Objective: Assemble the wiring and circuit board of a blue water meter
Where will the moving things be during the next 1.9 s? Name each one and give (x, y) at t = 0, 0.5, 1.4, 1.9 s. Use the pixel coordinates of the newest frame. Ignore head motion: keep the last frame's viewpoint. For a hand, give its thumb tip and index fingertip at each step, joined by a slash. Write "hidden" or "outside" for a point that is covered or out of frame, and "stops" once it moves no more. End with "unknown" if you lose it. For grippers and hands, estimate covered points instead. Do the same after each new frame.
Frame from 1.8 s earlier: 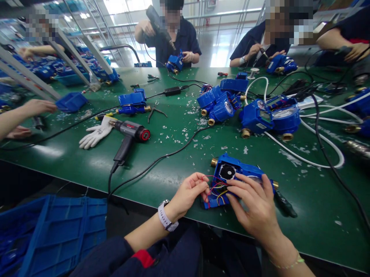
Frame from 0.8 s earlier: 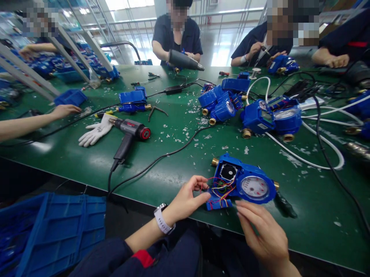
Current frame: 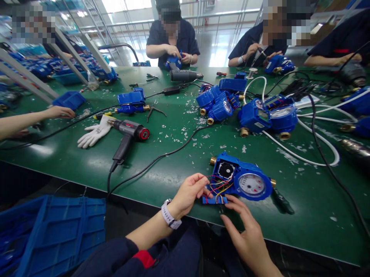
circuit board in small blue housing: (214, 200) (219, 203) (220, 203) (208, 188)
left hand: (210, 176)/(208, 183) (216, 200)/(216, 198) (211, 205)/(204, 180) (218, 204)/(207, 170)
right hand: (226, 213)/(225, 208) (227, 208)/(226, 205) (234, 207)/(226, 204) (245, 208)/(239, 204)

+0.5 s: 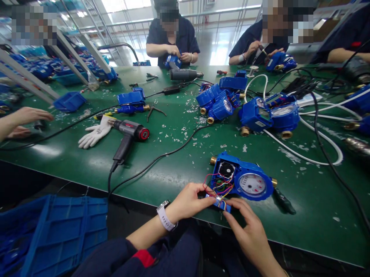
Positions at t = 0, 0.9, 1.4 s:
circuit board in small blue housing: (219, 203) (220, 203) (208, 188)
left hand: (216, 200)/(216, 198) (210, 205)/(204, 181) (218, 204)/(207, 170)
right hand: (227, 208)/(226, 205) (234, 207)/(226, 204) (245, 208)/(239, 205)

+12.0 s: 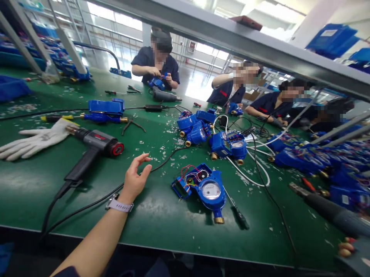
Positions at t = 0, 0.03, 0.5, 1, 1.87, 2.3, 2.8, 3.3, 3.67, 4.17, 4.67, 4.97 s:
circuit board in small blue housing: (181, 189) (181, 189) (181, 189) (185, 192) (186, 201) (186, 200) (186, 199) (186, 202) (186, 201) (186, 201) (180, 200) (176, 204)
left hand: (151, 164)/(148, 155) (152, 165)/(149, 156) (174, 176)/(175, 170) (181, 178)/(182, 178) (185, 183)/(182, 188) (185, 178)/(183, 184) (185, 176)/(183, 182) (190, 202)/(190, 198) (192, 199)/(190, 196) (194, 196)/(188, 194) (187, 219)/(177, 183) (183, 201)/(181, 198)

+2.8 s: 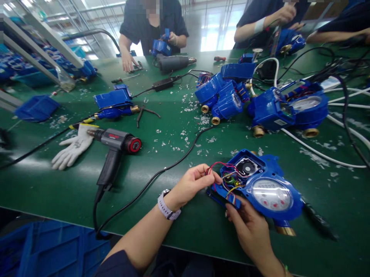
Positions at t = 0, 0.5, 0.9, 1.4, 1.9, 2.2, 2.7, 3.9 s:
blue water meter with open wiring compartment: (263, 185) (263, 185) (263, 185) (263, 185) (263, 185) (263, 185) (263, 207) (246, 170)
circuit board in small blue housing: (224, 198) (224, 200) (224, 199) (225, 201) (217, 203) (214, 210) (231, 252) (239, 258)
left hand: (220, 178)/(217, 182) (232, 210)/(230, 200) (236, 209)/(231, 199) (240, 207)/(227, 197) (233, 239)/(209, 181) (222, 213)/(218, 200) (241, 260)/(238, 238) outside/(238, 248)

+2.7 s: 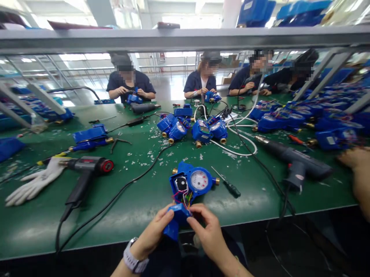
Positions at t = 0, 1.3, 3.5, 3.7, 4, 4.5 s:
circuit board in small blue housing: (177, 218) (183, 221) hidden hidden (180, 204) (180, 204)
dark cutting pliers: (118, 142) (118, 142) (132, 125) (142, 146) (167, 169) (230, 224)
left hand: (175, 208)/(182, 207) (181, 227)/(183, 215) (125, 126)/(126, 127) (130, 157)/(139, 154) unknown

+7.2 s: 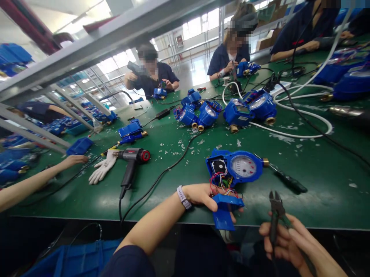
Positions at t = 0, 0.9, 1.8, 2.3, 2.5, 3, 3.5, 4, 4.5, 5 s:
circuit board in small blue housing: (226, 209) (217, 218) (220, 218) (221, 217) (221, 217) stops
dark cutting pliers: (277, 216) (251, 229) (252, 236) (254, 233) (253, 233) (250, 237) (269, 229) (251, 232) (248, 225) (255, 214)
left hand: (217, 214)/(244, 205) (212, 224)/(233, 208) (220, 241)/(234, 207) (226, 247)/(233, 202) (227, 244)/(233, 204) (228, 245)/(233, 205) (224, 243)/(231, 204) (223, 242)/(232, 205) (220, 238)/(231, 208) (218, 236)/(230, 205)
right hand: (288, 226)/(270, 221) (265, 241)/(250, 217) (264, 250)/(250, 224) (267, 250)/(254, 224) (268, 248)/(252, 224) (267, 250)/(247, 229) (275, 242)/(258, 219) (264, 243)/(250, 221) (268, 232)/(249, 215) (268, 228)/(255, 209)

